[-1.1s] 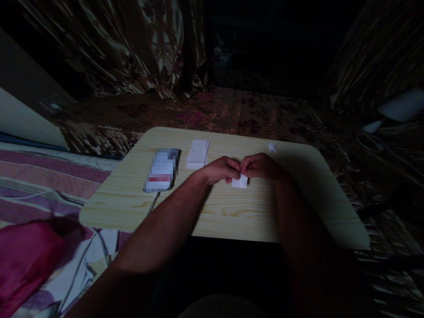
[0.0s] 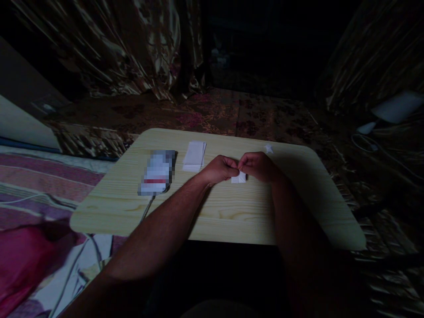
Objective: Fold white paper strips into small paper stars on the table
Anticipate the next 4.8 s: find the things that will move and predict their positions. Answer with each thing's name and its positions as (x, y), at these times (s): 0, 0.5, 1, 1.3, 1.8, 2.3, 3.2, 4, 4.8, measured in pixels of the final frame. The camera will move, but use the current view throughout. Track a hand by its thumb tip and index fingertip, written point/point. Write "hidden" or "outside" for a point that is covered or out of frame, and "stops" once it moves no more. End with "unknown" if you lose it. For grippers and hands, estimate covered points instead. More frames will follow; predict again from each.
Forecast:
folded white paper: (239, 177) (241, 176) (241, 173) (241, 172) (240, 174) (240, 174) (241, 175) (240, 167) (234, 155)
left hand: (239, 174)/(237, 174) (240, 172)/(237, 173) (240, 170)/(236, 172) (239, 169)/(235, 171) (239, 171)/(236, 172) (238, 172)/(236, 173) (242, 172)/(238, 173) (242, 172)/(239, 169) (241, 162)/(239, 159)
right hand: (241, 170)/(240, 169) (242, 168)/(241, 167) (242, 165)/(241, 164) (242, 164)/(240, 163) (241, 165)/(240, 164) (241, 166)/(239, 165) (243, 167)/(242, 162) (244, 162)/(244, 159) (242, 161)/(242, 151)

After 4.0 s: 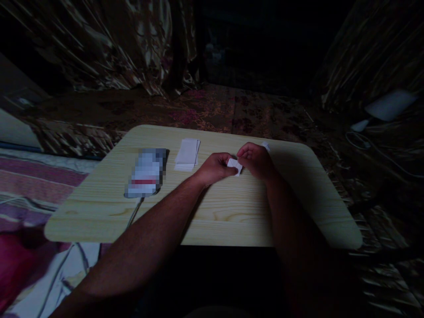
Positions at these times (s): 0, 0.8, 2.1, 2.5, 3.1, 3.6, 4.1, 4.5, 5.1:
folded white paper: (235, 166) (229, 153) (227, 149) (228, 149) (228, 150) (227, 149) (226, 153) (231, 155) (232, 152)
left hand: (238, 171)/(234, 168) (237, 161)/(234, 158) (232, 158)/(229, 155) (232, 157)/(228, 156) (233, 159)/(230, 156) (232, 159)/(229, 157) (231, 158)/(229, 158) (229, 153)/(226, 157) (232, 153)/(227, 157)
right hand: (240, 161)/(240, 157) (237, 160)/(238, 149) (233, 160)/(234, 149) (232, 160)/(234, 149) (233, 159)/(235, 149) (233, 160)/(233, 150) (232, 163)/(232, 152) (235, 162)/(234, 153) (233, 160)/(236, 162)

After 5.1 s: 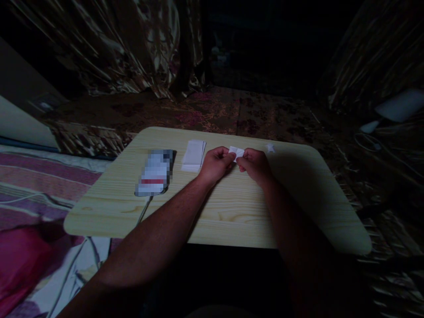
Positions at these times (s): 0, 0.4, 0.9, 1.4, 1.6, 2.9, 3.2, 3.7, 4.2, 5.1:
folded white paper: (237, 154) (236, 153) (234, 153) (233, 154) (232, 154) (231, 152) stops

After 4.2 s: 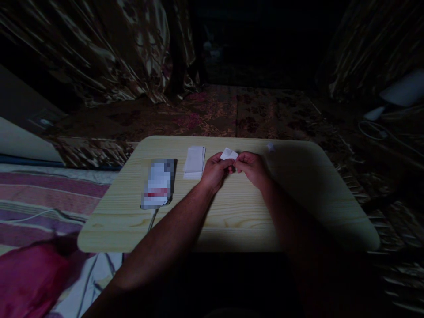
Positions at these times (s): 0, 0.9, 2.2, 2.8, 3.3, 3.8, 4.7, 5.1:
left hand: (235, 162)/(232, 159) (236, 162)/(233, 161) (237, 162)/(235, 161) (238, 163)/(235, 161) (235, 163)/(232, 155) (233, 160)/(229, 153) (229, 158)/(223, 152) (232, 159)/(229, 156)
right hand: (233, 163)/(236, 165) (234, 163)/(238, 165) (235, 165)/(239, 166) (237, 163)/(239, 165) (237, 161)/(238, 163) (238, 165)/(240, 167) (240, 158)/(243, 156) (238, 160)/(238, 160)

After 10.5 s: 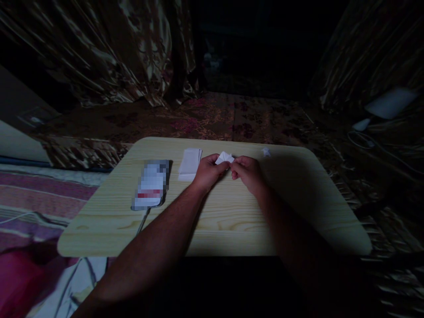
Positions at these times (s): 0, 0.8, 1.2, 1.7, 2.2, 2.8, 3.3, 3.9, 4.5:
left hand: (230, 164)/(227, 164) (229, 165)/(227, 166) (230, 165)/(228, 167) (230, 165)/(228, 167) (231, 164)/(225, 160) stops

